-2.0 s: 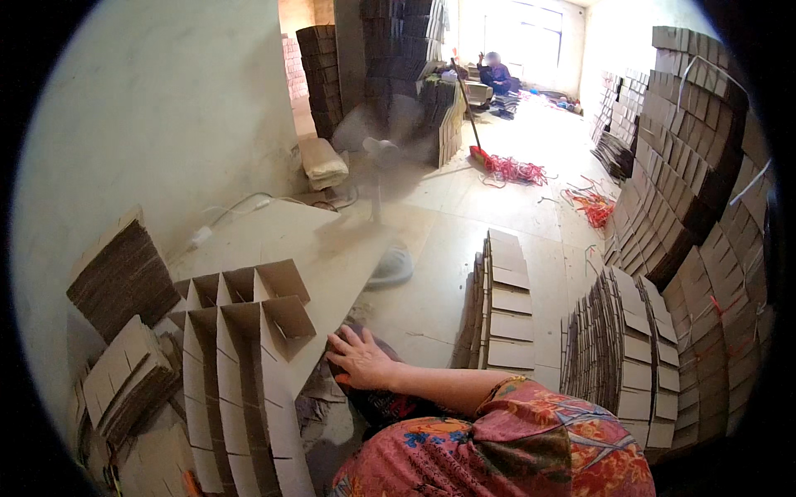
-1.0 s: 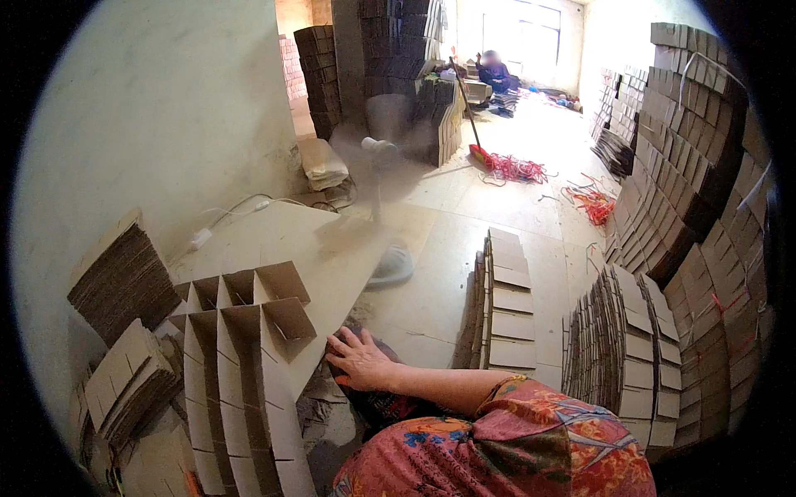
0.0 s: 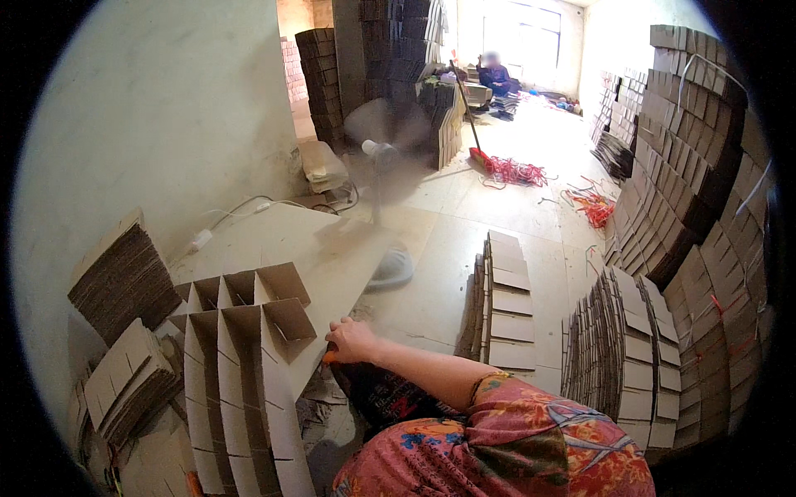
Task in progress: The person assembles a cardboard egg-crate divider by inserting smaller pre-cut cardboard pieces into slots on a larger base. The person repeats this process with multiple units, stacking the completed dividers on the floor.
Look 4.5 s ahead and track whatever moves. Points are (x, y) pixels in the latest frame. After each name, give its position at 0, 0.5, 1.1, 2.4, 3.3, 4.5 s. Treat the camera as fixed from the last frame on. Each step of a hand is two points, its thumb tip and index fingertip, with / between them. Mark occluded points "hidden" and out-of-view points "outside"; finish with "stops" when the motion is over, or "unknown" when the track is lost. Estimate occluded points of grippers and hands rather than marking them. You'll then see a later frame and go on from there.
cardboard grid divider: (243, 367) (243, 367) (243, 367) (243, 367) (243, 367) (235, 407)
short slotted cardboard strip: hidden hidden hidden (151, 461) (210, 400) (212, 329)
left hand: (204, 488)/(190, 472) (206, 487)/(189, 470) (202, 484)/(190, 470) (185, 495)/(174, 478) (281, 464)/(258, 443) (213, 490)/(211, 486)
right hand: (330, 359)/(333, 341) (330, 357)/(334, 338) (332, 359)/(333, 338) (336, 370)/(331, 344) (295, 413)/(285, 414) (292, 316)/(284, 310)

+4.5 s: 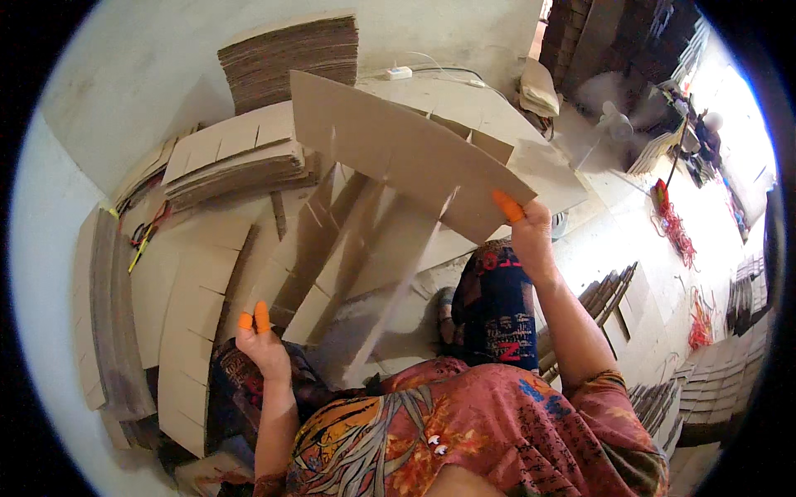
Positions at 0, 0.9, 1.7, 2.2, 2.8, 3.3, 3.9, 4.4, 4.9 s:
cardboard grid divider: (361, 242) (379, 220) (399, 220) (398, 212) (379, 213) (381, 202) (415, 170) (441, 162) (354, 211)
short slotted cardboard strip: (404, 155) (401, 177) (397, 180) (401, 182) (394, 183) (398, 188) (403, 166) hidden hidden
short slotted cardboard strip: (230, 139) (230, 139) (230, 139) (230, 139) (230, 139) (230, 139) (238, 138) (355, 129) (374, 121)
left hand: (263, 308)/(264, 303) (259, 307)/(255, 297) (353, 330)/(350, 314) (307, 308)/(300, 286) (320, 204)/(304, 200) (315, 178)/(300, 188) (260, 143)/(257, 146) (334, 180)/(348, 155) (243, 288)/(239, 272)
right hand: (500, 199)/(495, 189) (488, 214)/(486, 208) (488, 210)/(479, 184) (485, 211)/(472, 181) (489, 211)/(472, 184) (480, 210)/(459, 185) (466, 188)/(458, 164) (459, 191)/(448, 183) (497, 179)/(492, 167)

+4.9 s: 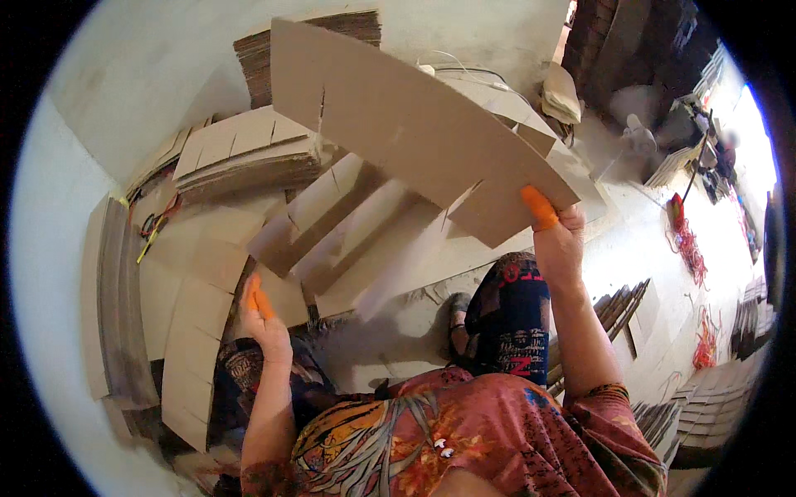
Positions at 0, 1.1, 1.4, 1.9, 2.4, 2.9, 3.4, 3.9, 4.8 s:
cardboard grid divider: (379, 217) (411, 199) (410, 202) (418, 191) (437, 185) (439, 184) (441, 182) (433, 176) (448, 175)
short slotted cardboard strip: hidden (423, 167) (429, 173) (421, 175) (435, 167) (437, 167) (439, 165) (450, 164) (440, 162)
short slotted cardboard strip: (410, 130) (401, 193) (400, 215) (395, 218) (413, 208) (419, 206) (418, 204) (422, 199) (401, 198)
left hand: (261, 288)/(256, 271) (287, 275)/(300, 269) (278, 279)/(298, 279) (259, 281)/(278, 281) (301, 279)/(296, 271) (295, 277)/(296, 271) (305, 276)/(306, 266) (274, 256)/(273, 245) (266, 131)/(267, 134)
right hand: (530, 200)/(526, 186) (493, 228)/(489, 221) (484, 245)/(484, 231) (475, 257)/(476, 252) (479, 251)/(478, 245) (484, 247)/(485, 236) (484, 249)/(484, 239) (503, 249)/(497, 240) (473, 244)/(473, 233)

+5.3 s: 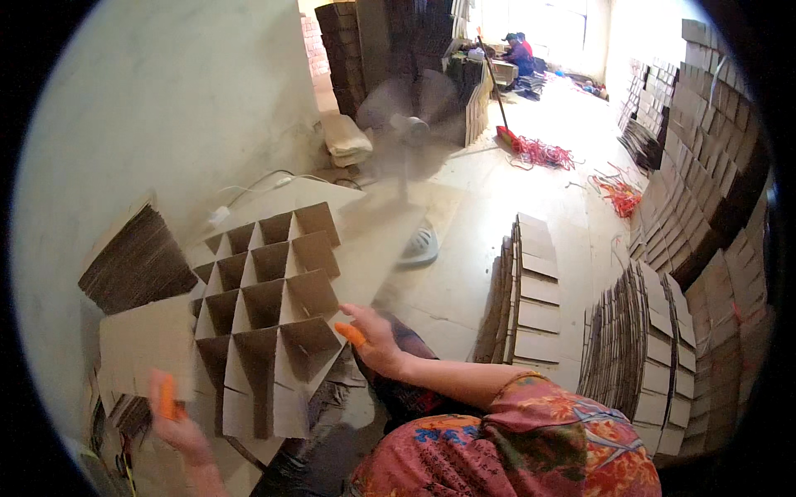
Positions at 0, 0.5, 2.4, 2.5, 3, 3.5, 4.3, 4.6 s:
cardboard grid divider: (265, 313) (265, 313) (265, 313) (265, 313) (238, 321) (236, 327) (229, 331) (240, 335)
short slotted cardboard strip: (147, 348) (206, 342) (224, 380) (223, 386) (221, 383) (221, 386) (230, 382) (250, 384)
left hand: (164, 394)/(158, 375) (268, 421)/(256, 403) (195, 414)/(172, 409) (191, 416)/(168, 413) (208, 406)/(208, 403) (211, 407)/(210, 404) (255, 410)/(239, 397) (253, 405)/(247, 404)
right hand: (338, 331)/(341, 307) (323, 328)/(311, 315) (301, 366)/(279, 329) (275, 366)/(240, 324) (257, 375)/(239, 367) (253, 375)/(245, 366) (251, 365)/(233, 352) (273, 370)/(243, 359)

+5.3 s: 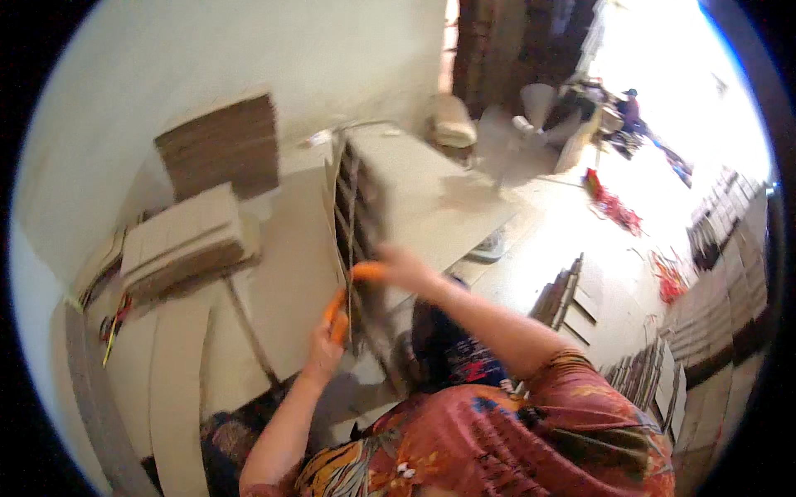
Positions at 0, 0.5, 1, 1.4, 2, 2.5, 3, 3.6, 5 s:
cardboard grid divider: (361, 242) (471, 189) (631, 257) (574, 340) (566, 320) stops
short slotted cardboard strip: (178, 226) (178, 226) (178, 226) (178, 226) (178, 226) (178, 226) (178, 226) (176, 230) (363, 296)
left hand: (348, 315)/(343, 291) (331, 331)/(323, 318) (318, 336)/(315, 324) (318, 337)/(313, 325) (317, 341)/(312, 328) (334, 334)/(326, 319) (302, 316)/(293, 301) (209, 230)/(209, 224) (262, 361)/(241, 344)
right hand: (366, 267)/(384, 257) (463, 246)/(463, 217) (605, 299)/(621, 275) (549, 350)/(558, 345) (515, 331)/(531, 318) (427, 331)/(428, 308) (406, 336)/(405, 328) (394, 337)/(395, 334) (422, 324)/(412, 319)

